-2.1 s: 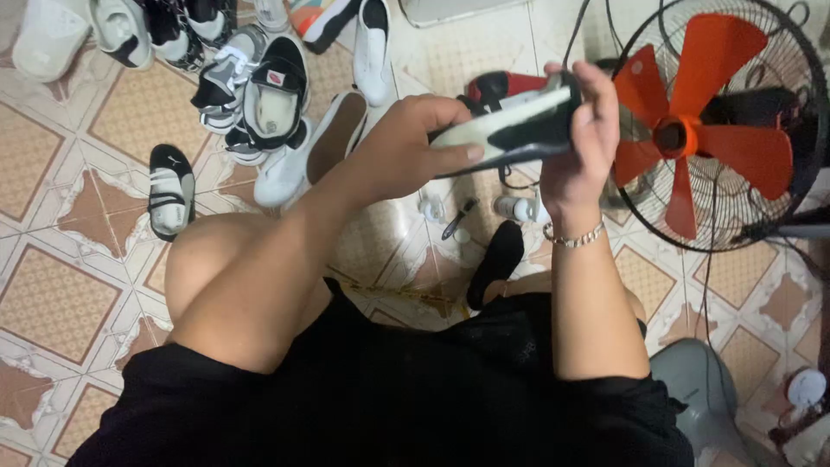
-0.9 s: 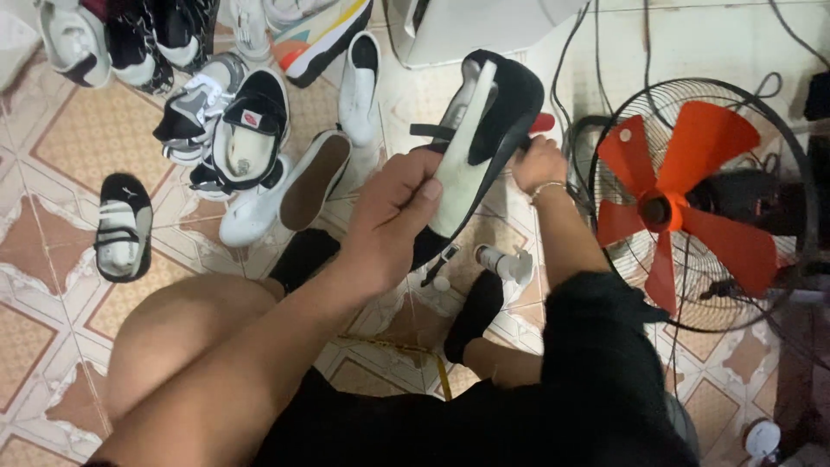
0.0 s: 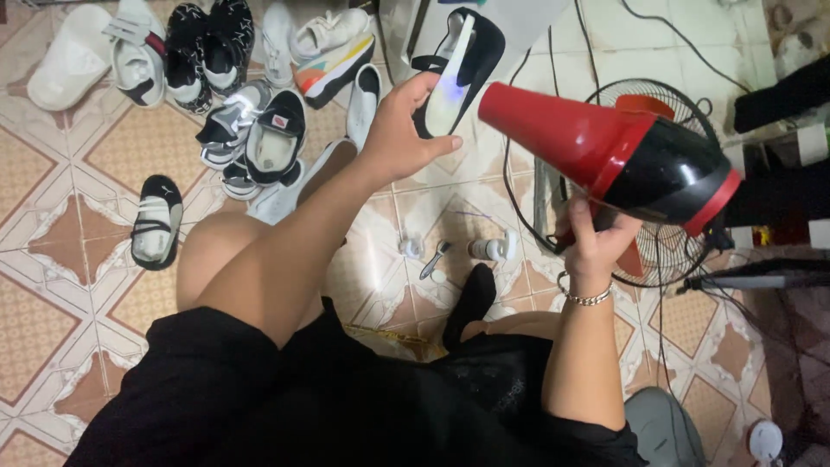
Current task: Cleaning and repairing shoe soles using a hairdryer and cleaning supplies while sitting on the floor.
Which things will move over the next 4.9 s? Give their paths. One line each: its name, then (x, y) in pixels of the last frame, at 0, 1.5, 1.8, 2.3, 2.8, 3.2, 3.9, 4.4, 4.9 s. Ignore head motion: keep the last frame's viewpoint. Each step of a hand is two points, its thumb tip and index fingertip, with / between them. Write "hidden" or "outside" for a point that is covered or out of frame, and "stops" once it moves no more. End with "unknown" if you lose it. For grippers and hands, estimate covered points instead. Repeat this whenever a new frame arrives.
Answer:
black sneaker with white side stripe: (454, 73) (450, 55) (454, 55) (463, 63) (455, 57) (431, 41) stops
red and black hairdryer: (616, 156) (634, 161) (634, 161) (627, 166) (622, 164) (639, 163) (631, 165) (627, 168) (622, 169)
left hand: (460, 141)/(450, 88) (452, 136)/(441, 82) (451, 136)/(441, 80) (448, 143)/(447, 85) (452, 139)/(446, 83) (446, 139)/(419, 50) (434, 117)/(429, 50) stops
right hand: (577, 197)/(591, 188) (563, 206)/(579, 193) (562, 208)/(575, 197) (557, 211)/(576, 197) (556, 209)/(571, 196) (568, 203)/(585, 190) (561, 206)/(578, 192) (560, 210)/(573, 196) (553, 211)/(572, 196)

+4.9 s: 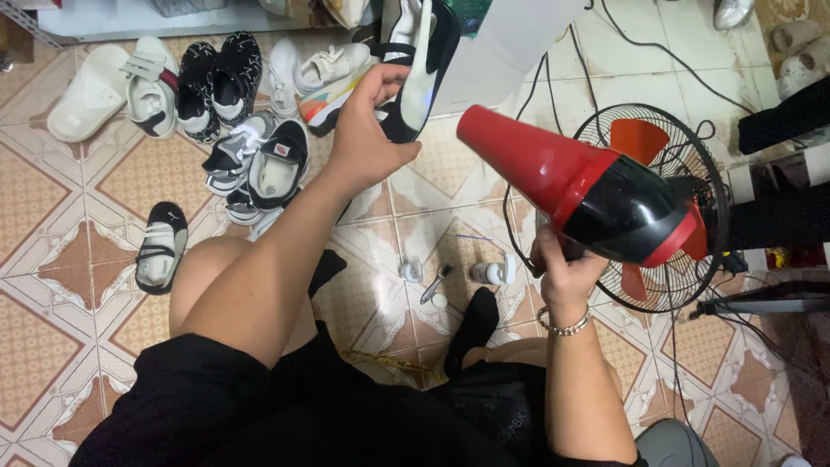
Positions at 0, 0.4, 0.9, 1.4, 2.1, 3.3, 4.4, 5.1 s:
red and black hairdryer: (584, 188) (580, 190) (577, 189) (597, 187) (608, 192) (606, 192) stops
left hand: (420, 142)/(410, 78) (421, 144)/(415, 83) (425, 149)/(422, 87) (421, 143)/(413, 79) (417, 141)/(407, 75) (422, 150)/(412, 74) (420, 148)/(408, 72) (415, 134)/(391, 49)
right hand: (544, 229)/(563, 215) (544, 227)/(558, 216) (543, 228)/(557, 217) (558, 228)/(574, 213) (562, 229)/(580, 210) (559, 228)/(574, 214) stops

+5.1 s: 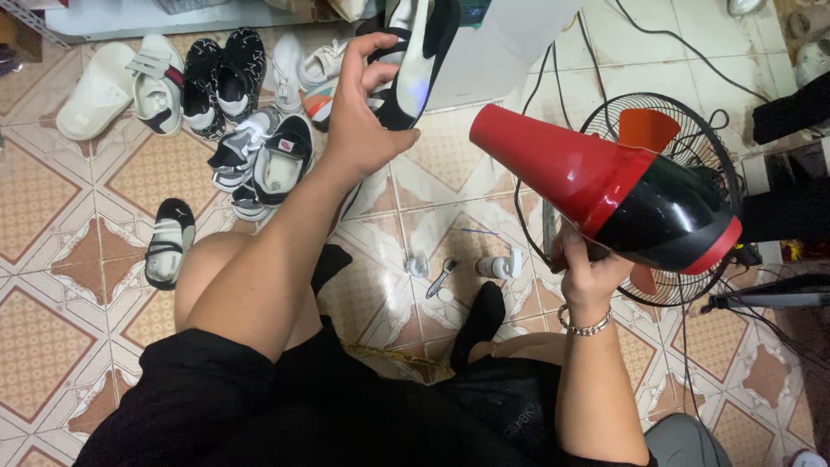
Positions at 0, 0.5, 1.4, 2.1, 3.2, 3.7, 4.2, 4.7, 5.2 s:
red and black hairdryer: (612, 192) (616, 193) (635, 199) (635, 198) (622, 206) (614, 206) (621, 200) (627, 189) (628, 198)
left hand: (418, 129)/(392, 42) (417, 129)/(393, 35) (413, 121)/(384, 26) (415, 123)/(390, 33) (412, 125)/(395, 40) (412, 127)/(394, 41) (414, 132)/(401, 46) stops
right hand: (569, 228)/(584, 212) (574, 225)/(589, 209) (585, 230)/(603, 211) (585, 232)/(608, 207) (575, 238)/(607, 218) (572, 240)/(587, 225) (572, 232)/(604, 212) stops

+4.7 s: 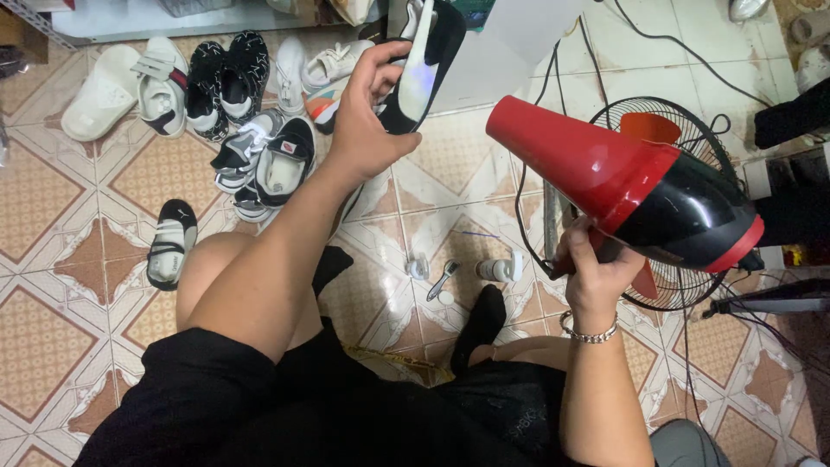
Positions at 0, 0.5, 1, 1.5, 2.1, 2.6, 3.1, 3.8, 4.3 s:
black sneaker with white side stripe: (421, 62) (422, 60) (424, 63) (430, 67) (436, 75) (438, 78) (440, 84) stops
red and black hairdryer: (629, 189) (630, 199) (623, 197) (620, 196) (609, 198) (606, 195) (598, 201) (594, 193) (603, 187)
left hand: (420, 134)/(408, 49) (420, 135)/(408, 48) (421, 137)/(409, 50) (424, 141)/(414, 52) (425, 146)/(421, 56) (411, 148)/(424, 45) (410, 151)/(428, 51) (411, 155)/(435, 69) (412, 154)/(433, 65)

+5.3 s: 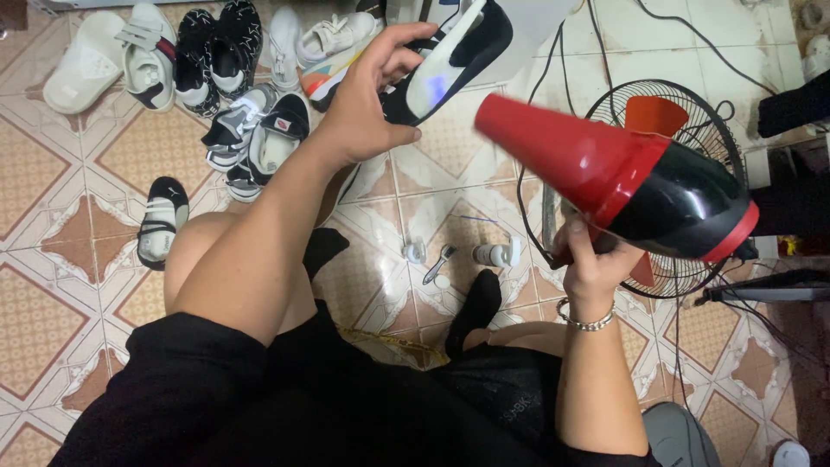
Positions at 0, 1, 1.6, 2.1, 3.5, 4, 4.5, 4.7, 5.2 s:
black sneaker with white side stripe: (449, 60) (442, 57) (429, 52) (402, 51) (425, 58) (425, 56) (412, 42) stops
red and black hairdryer: (622, 180) (607, 190) (614, 181) (586, 180) (596, 178) (588, 178) (586, 179) (593, 181) (602, 176)
left hand: (419, 137)/(434, 32) (417, 130)/(428, 28) (398, 120)/(419, 26) (354, 102)/(385, 28) (380, 95)/(391, 60) (383, 95)/(389, 57) (374, 93)/(377, 46) stops
right hand: (574, 217)/(603, 195) (561, 228)/(595, 205) (563, 216)/(598, 201) (552, 215)/(590, 193) (548, 217)/(571, 201) (543, 219)/(572, 201) (543, 223)/(566, 206) (551, 219)/(572, 201) (558, 216)/(579, 199)

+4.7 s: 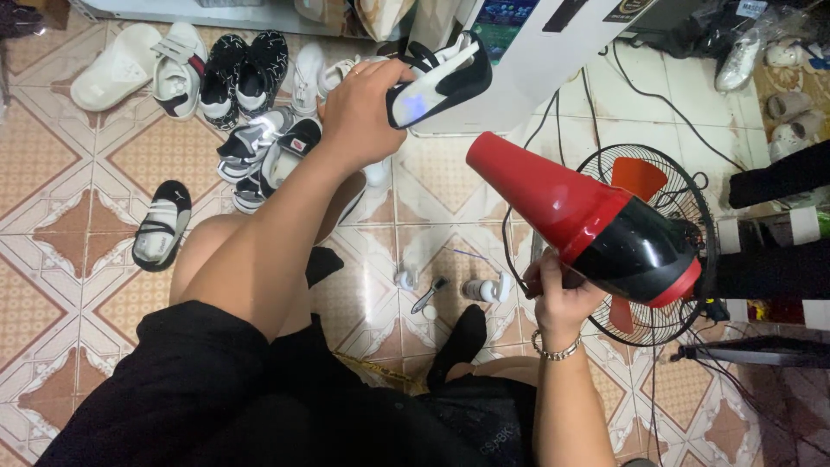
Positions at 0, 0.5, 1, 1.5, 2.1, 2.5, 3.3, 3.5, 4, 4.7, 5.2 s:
black sneaker with white side stripe: (440, 82) (438, 81) (441, 87) (446, 95) (448, 98) (442, 88) (445, 80) (445, 86) (450, 94) (450, 90) (441, 90)
left hand: (400, 120)/(407, 82) (400, 119)/(408, 81) (402, 128)/(410, 89) (412, 131)/(415, 93) (411, 137)/(414, 99) (425, 107)/(409, 99) (414, 122)/(415, 103) (416, 123)/(418, 110) (409, 132)/(425, 111) (410, 131)/(424, 111) (415, 96)/(413, 111)

